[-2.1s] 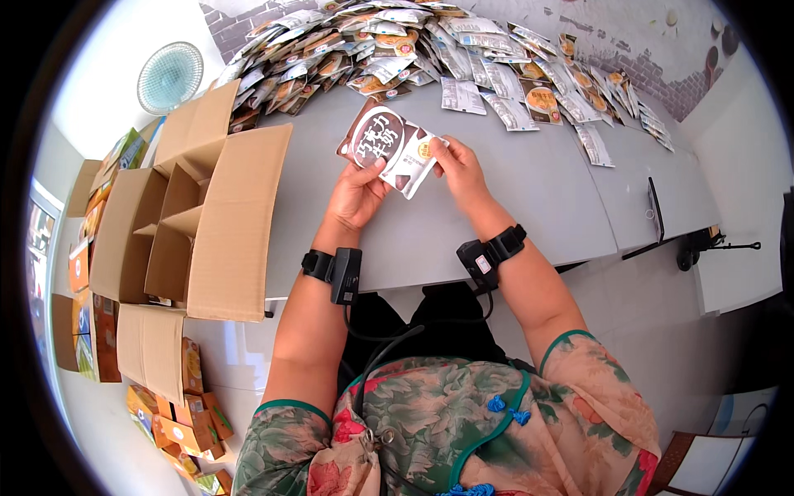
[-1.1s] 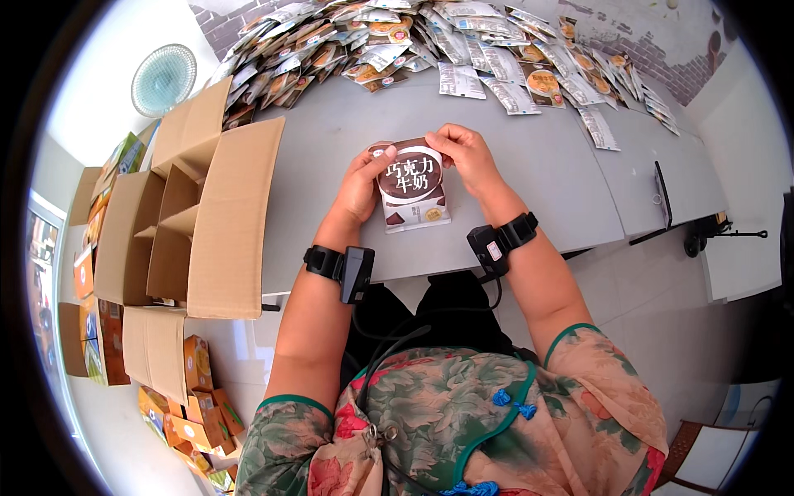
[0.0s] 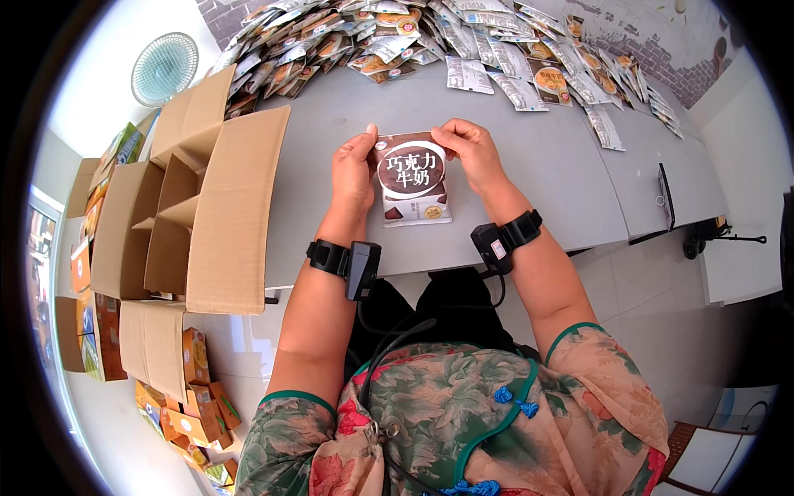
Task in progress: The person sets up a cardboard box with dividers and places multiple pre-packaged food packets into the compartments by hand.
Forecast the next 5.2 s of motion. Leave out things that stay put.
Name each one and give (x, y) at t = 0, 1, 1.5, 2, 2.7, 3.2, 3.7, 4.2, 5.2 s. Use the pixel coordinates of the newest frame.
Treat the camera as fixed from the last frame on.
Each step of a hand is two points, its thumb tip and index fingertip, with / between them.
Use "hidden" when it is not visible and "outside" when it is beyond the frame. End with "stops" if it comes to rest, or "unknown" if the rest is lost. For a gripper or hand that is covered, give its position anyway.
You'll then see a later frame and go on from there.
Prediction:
brown and white chocolate milk pouch: (413, 179) (399, 149) (404, 142) (404, 159) (410, 141) (409, 142) (99, 194) (159, 251) (195, 258)
left hand: (372, 126)/(378, 143) (374, 132)/(394, 130) (398, 142)/(395, 118) (363, 123)/(387, 117) (400, 141)/(406, 130) (405, 132)/(408, 121) (110, 187)/(111, 162) (162, 250)/(158, 228) (191, 253)/(194, 248)
right hand: (435, 130)/(438, 143) (429, 155)/(430, 150) (422, 149)/(419, 138) (410, 176)/(404, 153) (419, 146)/(414, 135) (487, 97)/(456, 113) (484, 99)/(458, 113) stops

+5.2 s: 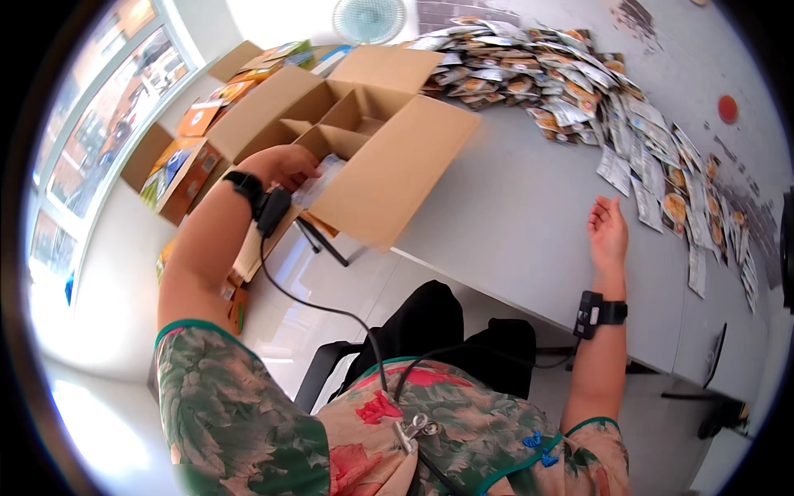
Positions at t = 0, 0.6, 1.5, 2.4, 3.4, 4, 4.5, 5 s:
brown and gold walnut milk pouch: (648, 205) (648, 205) (648, 205) (588, 160) (563, 165) (570, 189) (572, 190) (560, 195)
left hand: (317, 175)/(320, 174) (417, 94)/(420, 97) (538, 164)/(550, 169) (541, 160)/(554, 170) (555, 199)/(557, 177) (557, 213)/(558, 199) (560, 213)/(558, 197) (555, 184)/(553, 173)
right hand: (617, 198)/(597, 200) (604, 195)/(587, 198) (634, 210)/(626, 206) (618, 191)/(602, 179) (596, 181)/(585, 179) (608, 180)/(598, 178) (612, 182)/(604, 180) (580, 188)/(579, 185)

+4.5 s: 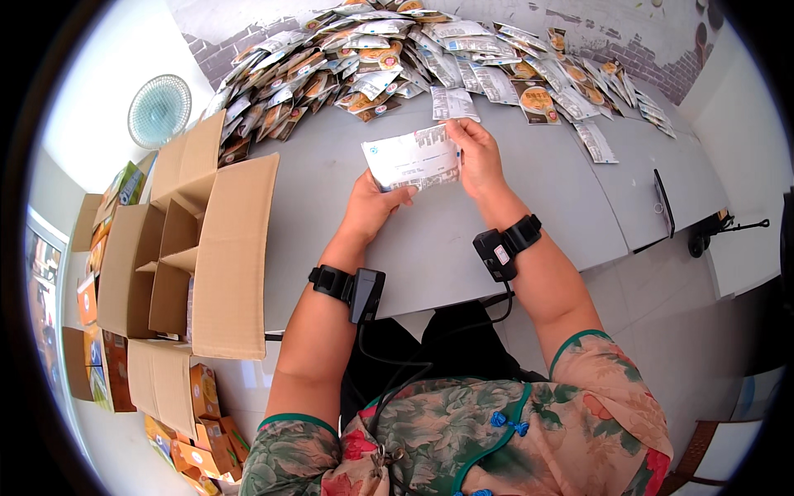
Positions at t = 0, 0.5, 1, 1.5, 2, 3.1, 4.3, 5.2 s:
brown and gold walnut milk pouch: (412, 160) (401, 174) (401, 186) (403, 186) (409, 185) (405, 179) (394, 161) (393, 174)
left hand: (415, 190)/(405, 175) (390, 166)/(385, 155) (393, 175)/(389, 165) (394, 171)/(393, 167) (370, 161)/(369, 160) (368, 156)/(374, 159) (392, 176)/(386, 147) (362, 163)/(358, 157)
right hand: (451, 124)/(442, 126) (420, 153)/(419, 149) (408, 173)/(407, 164) (409, 168)/(411, 167) (417, 164)/(419, 162) (417, 161)/(419, 159) (430, 136)/(436, 108) (429, 144)/(425, 144)

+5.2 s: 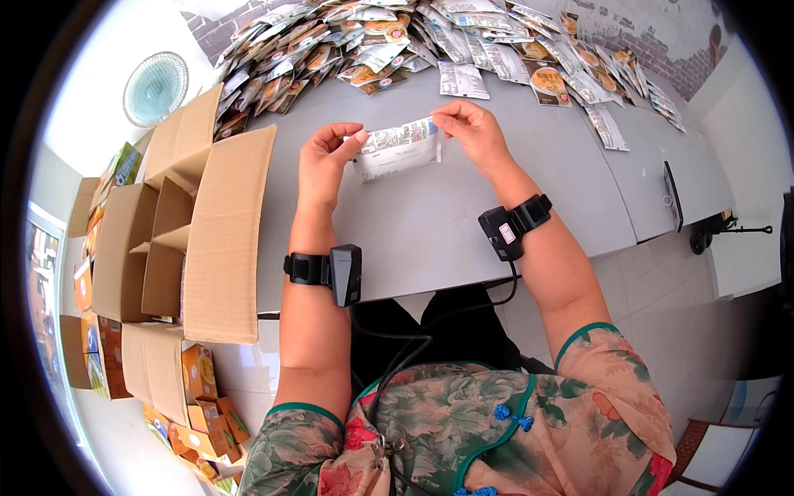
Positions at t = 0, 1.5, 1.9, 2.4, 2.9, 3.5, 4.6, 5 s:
brown and gold walnut milk pouch: (397, 148) (407, 156) (406, 156) (412, 124) (375, 129) (386, 135) (407, 152) (409, 158)
left hand: (365, 135)/(361, 129) (398, 152)/(398, 140) (394, 146)/(390, 140) (403, 137)/(419, 141) (388, 133)/(393, 119) (404, 148)/(399, 126) (420, 163)/(414, 140) (401, 142)/(405, 135)
right hand: (436, 118)/(432, 117) (412, 148)/(414, 142) (414, 144)/(417, 138) (428, 127)/(431, 123) (412, 139)/(414, 132) (411, 137)/(414, 133) (425, 120)/(426, 124) (430, 116)/(425, 122)

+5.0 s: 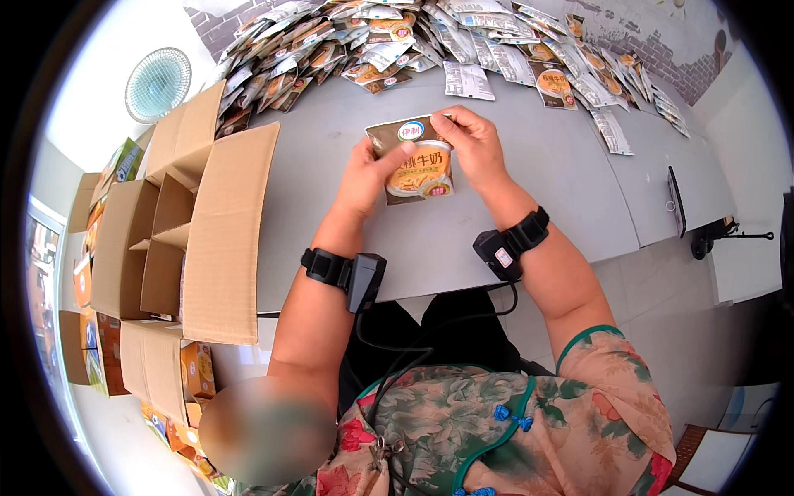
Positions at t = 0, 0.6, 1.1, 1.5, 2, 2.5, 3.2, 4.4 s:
brown and gold walnut milk pouch: (413, 159) (408, 162) (421, 154) (407, 137) (398, 129) outside (182, 172) hidden
left hand: (405, 143)/(410, 136) (359, 122)/(389, 122) (424, 163)/(421, 145) (410, 147)/(400, 130) (405, 135)/(400, 121) outside (178, 182)/(173, 171) (188, 155)/(188, 158)
right hand: (436, 117)/(430, 123) (436, 117)/(420, 122) (452, 107)/(436, 109) (425, 138)/(421, 131) (453, 101)/(435, 107) (469, 99)/(451, 104) (470, 101)/(455, 105) (456, 105)/(441, 110)

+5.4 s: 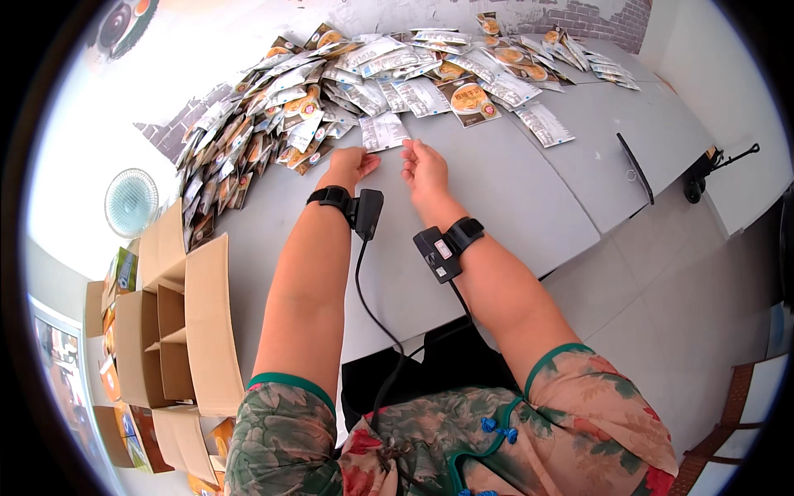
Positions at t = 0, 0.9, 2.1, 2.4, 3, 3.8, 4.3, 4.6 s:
brown and white chocolate milk pouch: (383, 131) (345, 176) (331, 222) (329, 225) (331, 222) (343, 216) (327, 208) (334, 199)
left hand: (364, 148)/(367, 151) (310, 193)/(314, 195) (309, 213)/(304, 205) (305, 213)/(298, 215) (294, 210)/(300, 213) (342, 220)/(341, 214) (324, 211)/(325, 207) (332, 212)/(336, 206)
right hand: (418, 142)/(404, 143) (365, 176)/(362, 165) (346, 188)/(345, 187) (345, 190)/(345, 188) (349, 184)/(346, 185) (359, 168)/(355, 173) (342, 208)/(344, 206) (348, 193)/(348, 193)

